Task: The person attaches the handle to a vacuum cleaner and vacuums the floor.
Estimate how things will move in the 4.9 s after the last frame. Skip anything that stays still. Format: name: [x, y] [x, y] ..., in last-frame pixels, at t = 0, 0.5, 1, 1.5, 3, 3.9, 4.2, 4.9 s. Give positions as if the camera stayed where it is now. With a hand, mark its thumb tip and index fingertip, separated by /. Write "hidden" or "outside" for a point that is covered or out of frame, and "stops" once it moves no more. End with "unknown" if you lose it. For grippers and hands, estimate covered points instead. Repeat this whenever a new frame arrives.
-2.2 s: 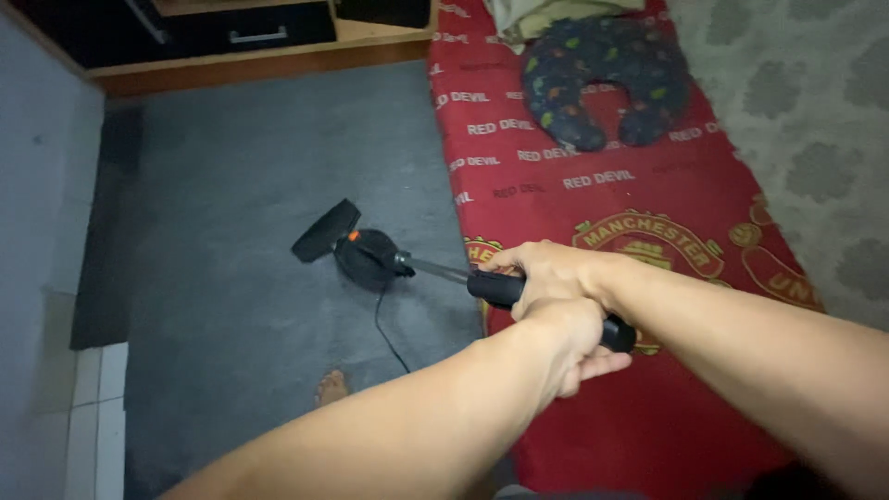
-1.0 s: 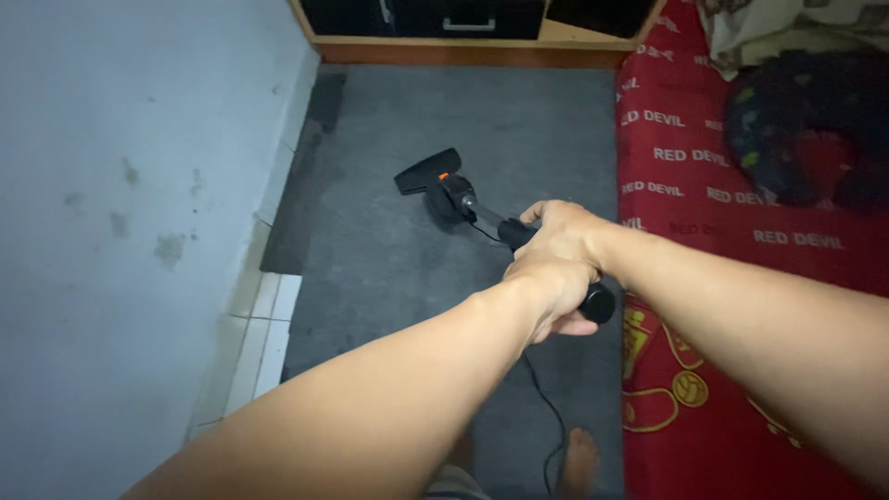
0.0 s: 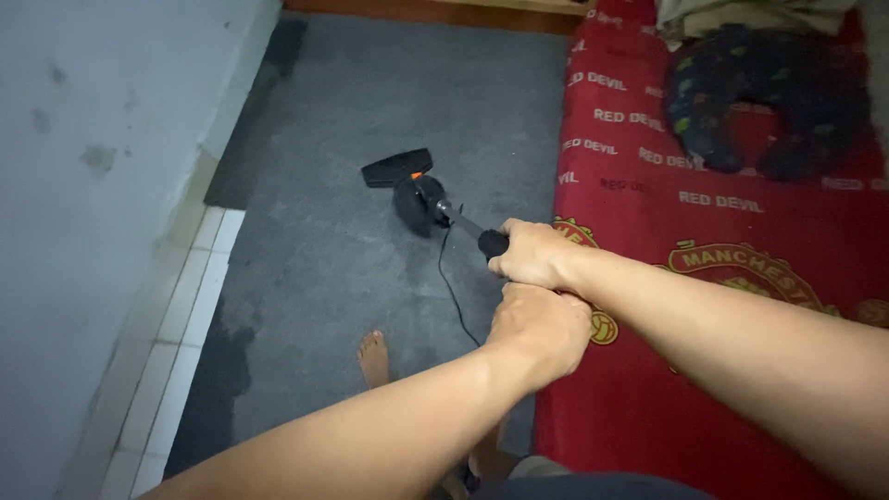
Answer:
black corded stick vacuum cleaner: [428, 203] [400, 156] [373, 100] [377, 151] [350, 92] [436, 240] [457, 257] [332, 123]
left hand: [574, 296]/[543, 309] [519, 229]/[503, 246] [451, 160]/[446, 184] [443, 246]/[431, 262] [415, 150]/[413, 178] [639, 365]/[610, 350] [693, 342]/[625, 343] [480, 144]/[451, 185]
right hand: [492, 267]/[500, 233] [456, 213]/[472, 178] [408, 151]/[430, 126] [409, 213]/[423, 184] [384, 134]/[412, 118] [551, 308]/[522, 259] [585, 320]/[552, 268] [421, 165]/[410, 136]

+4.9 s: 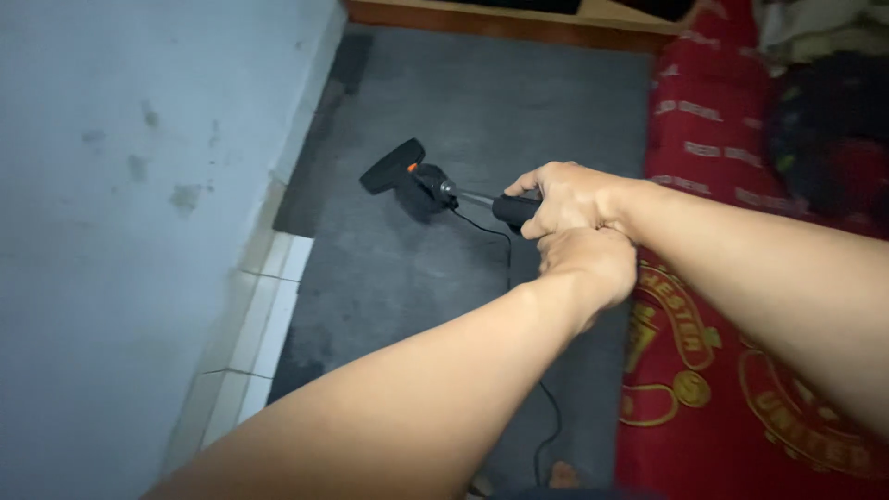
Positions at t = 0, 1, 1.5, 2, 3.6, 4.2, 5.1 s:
black corded stick vacuum cleaner: [432, 189] [466, 249] [558, 367] [515, 329] [587, 362] [552, 349] [381, 265]
left hand: [610, 225]/[562, 259] [676, 308]/[659, 340] [854, 443]/[819, 452] [757, 366]/[722, 391] [767, 368]/[746, 379] [810, 393]/[781, 373] [559, 295]/[577, 313]
right hand: [530, 237]/[509, 199] [579, 304]/[547, 260] [733, 424]/[666, 362] [667, 360]/[614, 305] [799, 439]/[733, 374] [735, 382]/[667, 332] [496, 303]/[469, 261]

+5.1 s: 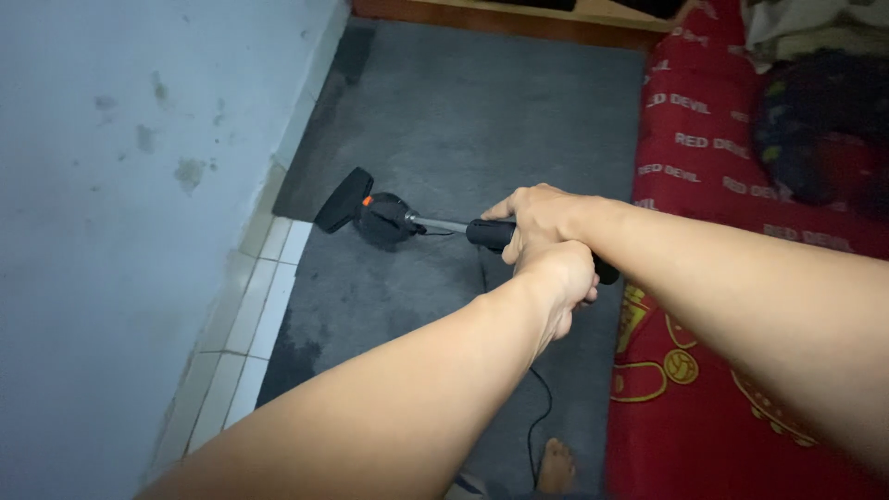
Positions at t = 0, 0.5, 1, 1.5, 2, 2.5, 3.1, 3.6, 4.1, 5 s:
black corded stick vacuum cleaner: [396, 219] [543, 300] [597, 344] [410, 290] [352, 268] [469, 305] [614, 450] [587, 364] [591, 238] [666, 466]
left hand: [572, 253]/[590, 269] [805, 333]/[843, 360] outside [609, 342]/[619, 351] [509, 344]/[500, 349] [623, 440]/[626, 459] outside outside/[611, 493] [680, 351]/[644, 340] outside
right hand: [509, 260]/[482, 221] [729, 339]/[657, 298] [815, 392]/[720, 343] [536, 334]/[504, 283] [446, 301]/[449, 254] [564, 364]/[568, 313] outside [610, 431]/[646, 406] [621, 295]/[646, 269] outside

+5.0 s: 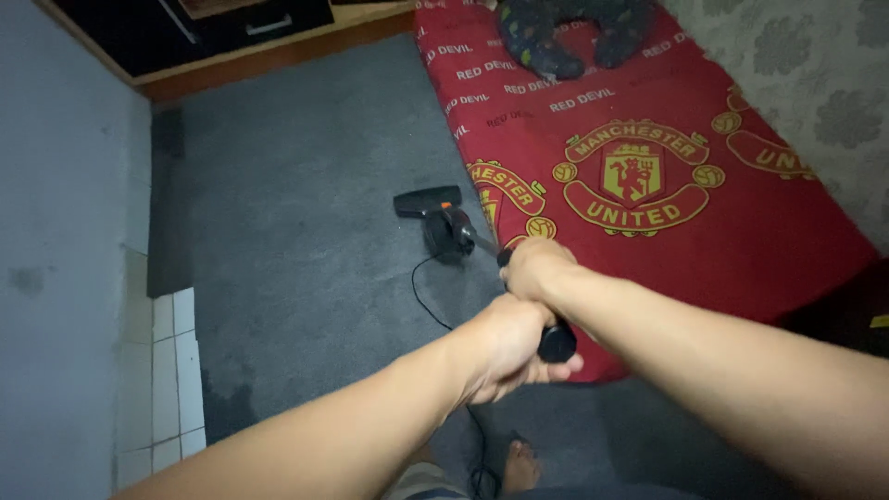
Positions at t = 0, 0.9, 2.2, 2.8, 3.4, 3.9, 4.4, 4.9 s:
black corded stick vacuum cleaner: [453, 232] [411, 143] [482, 298] [467, 295] [418, 238] [433, 244] [450, 278] [493, 396]
left hand: [556, 308]/[571, 314] [473, 186]/[484, 185] [633, 382]/[649, 377] [607, 372]/[623, 361] [508, 313]/[517, 305] [525, 332]/[533, 324] [559, 364]/[568, 362] [706, 470]/[750, 473]
right hand: [500, 276]/[525, 274] [448, 181]/[472, 180] [560, 346]/[561, 304] [537, 336]/[548, 294] [458, 274]/[481, 248] [474, 292]/[489, 269] [510, 341]/[516, 308] [646, 485]/[588, 408]

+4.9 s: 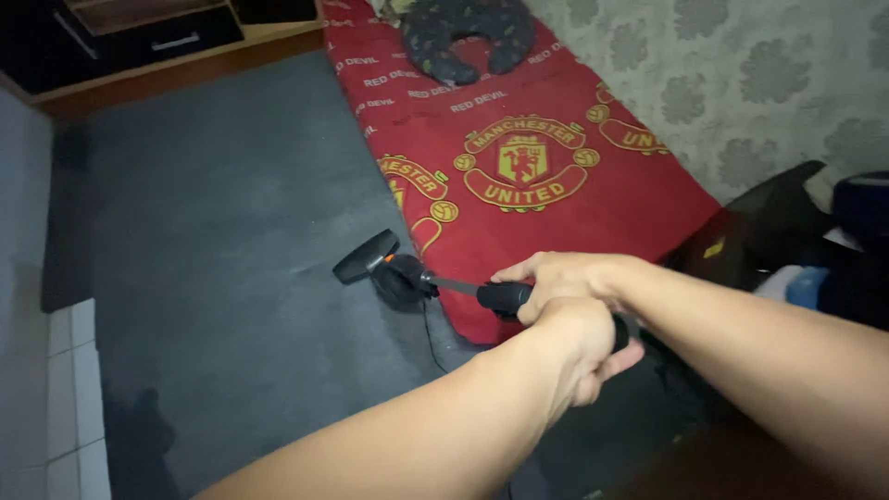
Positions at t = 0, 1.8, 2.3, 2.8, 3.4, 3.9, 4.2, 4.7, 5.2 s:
black corded stick vacuum cleaner: [410, 279] [365, 208] [445, 240] [352, 212] [251, 183] [255, 217] [268, 232] [242, 230] [159, 214]
right hand: [532, 322]/[491, 287] [456, 239]/[433, 214] [589, 230]/[528, 222] [467, 188]/[426, 179] [305, 200]/[310, 179] [285, 252]/[309, 256] [304, 276]/[308, 258] [276, 280]/[275, 268] [171, 244]/[194, 253]

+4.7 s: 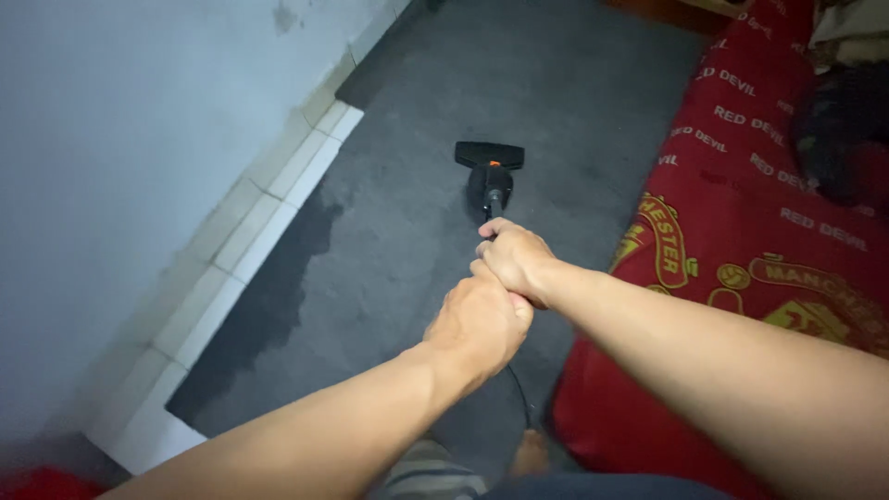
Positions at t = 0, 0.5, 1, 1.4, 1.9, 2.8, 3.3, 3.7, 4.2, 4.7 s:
black corded stick vacuum cleaner: [492, 189] [442, 119] [469, 123] [465, 165] [419, 185] [363, 213] [427, 262] [489, 344] [526, 347] [432, 217]
left hand: [517, 298]/[490, 289] [450, 180]/[433, 179] [420, 171]/[406, 154] [387, 209]/[375, 216] [362, 227]/[353, 257] [290, 289]/[289, 257] [499, 377]/[476, 386] [679, 485]/[668, 490] outside [586, 325]/[577, 310]
right hand: [479, 250]/[484, 231] [428, 150]/[437, 166] [410, 148]/[401, 168] [370, 189]/[363, 205] [363, 195]/[354, 217] [311, 231]/[323, 260] [435, 334]/[464, 311] unknown

